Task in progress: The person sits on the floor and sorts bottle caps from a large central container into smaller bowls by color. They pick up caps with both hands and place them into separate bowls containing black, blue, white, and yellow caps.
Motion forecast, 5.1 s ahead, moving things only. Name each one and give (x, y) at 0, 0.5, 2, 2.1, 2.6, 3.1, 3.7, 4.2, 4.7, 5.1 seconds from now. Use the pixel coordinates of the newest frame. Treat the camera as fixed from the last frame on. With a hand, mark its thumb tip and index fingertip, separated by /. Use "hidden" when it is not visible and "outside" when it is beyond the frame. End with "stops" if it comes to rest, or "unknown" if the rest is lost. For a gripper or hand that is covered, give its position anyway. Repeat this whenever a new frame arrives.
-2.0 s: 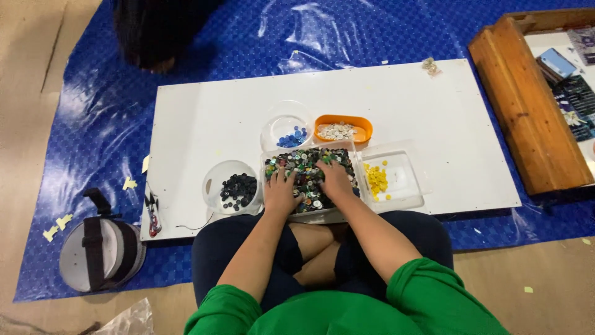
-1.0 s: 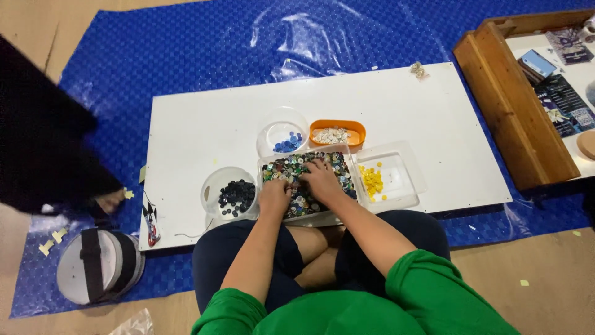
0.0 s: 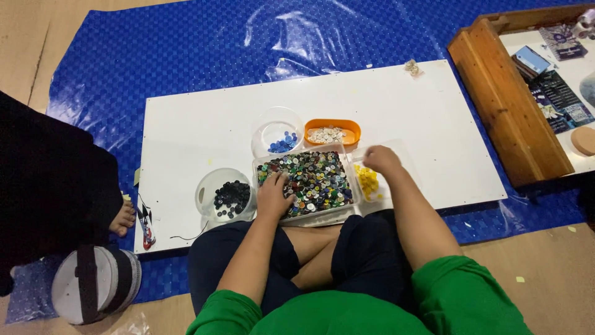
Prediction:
small white button: hidden hidden hidden hidden hidden hidden (330, 145) (337, 134) hidden hidden
left hand: (293, 195)/(286, 177) (288, 194)/(286, 190) (291, 200)/(290, 190) (290, 199)/(291, 194) (289, 192)/(289, 188) (290, 195)/(290, 184) (297, 199)/(297, 191) (299, 205)/(295, 198) stops
right hand: (363, 162)/(365, 160) (368, 166)/(379, 167) (316, 184)/(312, 176) (315, 184)/(310, 179) (307, 186)/(303, 181) (298, 187)/(299, 184) (332, 147)/(333, 146) (335, 135)/(339, 138) (294, 169)/(292, 166) (292, 176)/(296, 161)

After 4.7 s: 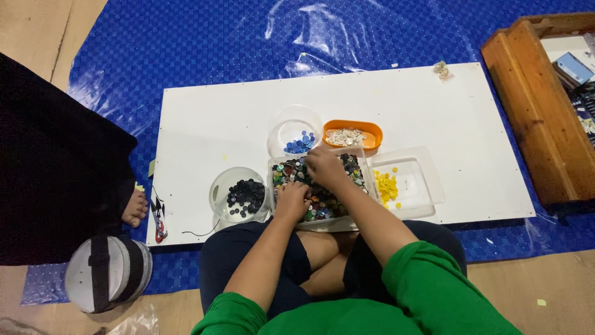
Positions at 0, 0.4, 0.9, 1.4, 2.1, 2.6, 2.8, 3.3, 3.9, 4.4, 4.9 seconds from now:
left hand: (310, 202)/(306, 198) (310, 200)/(307, 197) (306, 193)/(302, 182) (305, 195)/(303, 178) (301, 188)/(298, 171) (301, 189)/(297, 174) (302, 190)/(300, 171) (303, 188)/(305, 171) (305, 193)/(305, 179) (301, 188)/(302, 185) (312, 199)/(312, 182)
right hand: (308, 166)/(306, 162) (305, 172)/(310, 157) (308, 189)/(307, 177) (315, 188)/(312, 181) (311, 175)/(307, 172) (302, 169)/(301, 167) (304, 164)/(302, 163) (309, 164)/(306, 165) (317, 167)/(315, 159) (309, 188)/(307, 177) (323, 211)/(315, 193)

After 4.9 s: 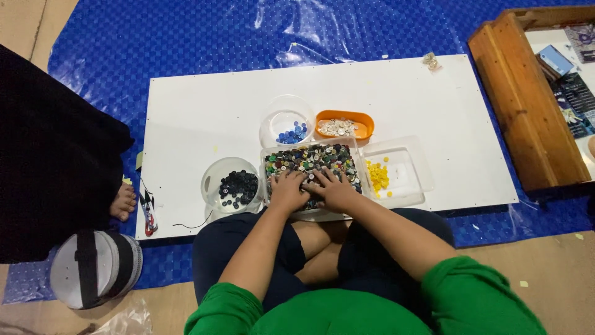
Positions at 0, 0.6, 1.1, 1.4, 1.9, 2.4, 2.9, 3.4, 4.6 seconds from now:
small blue button: hidden hidden hidden hidden (309, 155) (296, 134) hidden hidden hidden
left hand: (305, 194)/(306, 177) (296, 180)/(300, 176) (299, 186)/(303, 186) (300, 184)/(304, 185) (294, 181)/(296, 172) (296, 185)/(296, 173) (293, 183)/(295, 177) (289, 177)/(295, 174) (262, 168)/(262, 168)
right hand: (317, 205)/(308, 187) (339, 171)/(334, 169) (307, 162)/(302, 160) (304, 163)/(304, 162) (311, 155)/(309, 154) (301, 136)/(296, 131) (312, 145)/(304, 141) (316, 183)/(319, 163) (312, 183)/(314, 162)

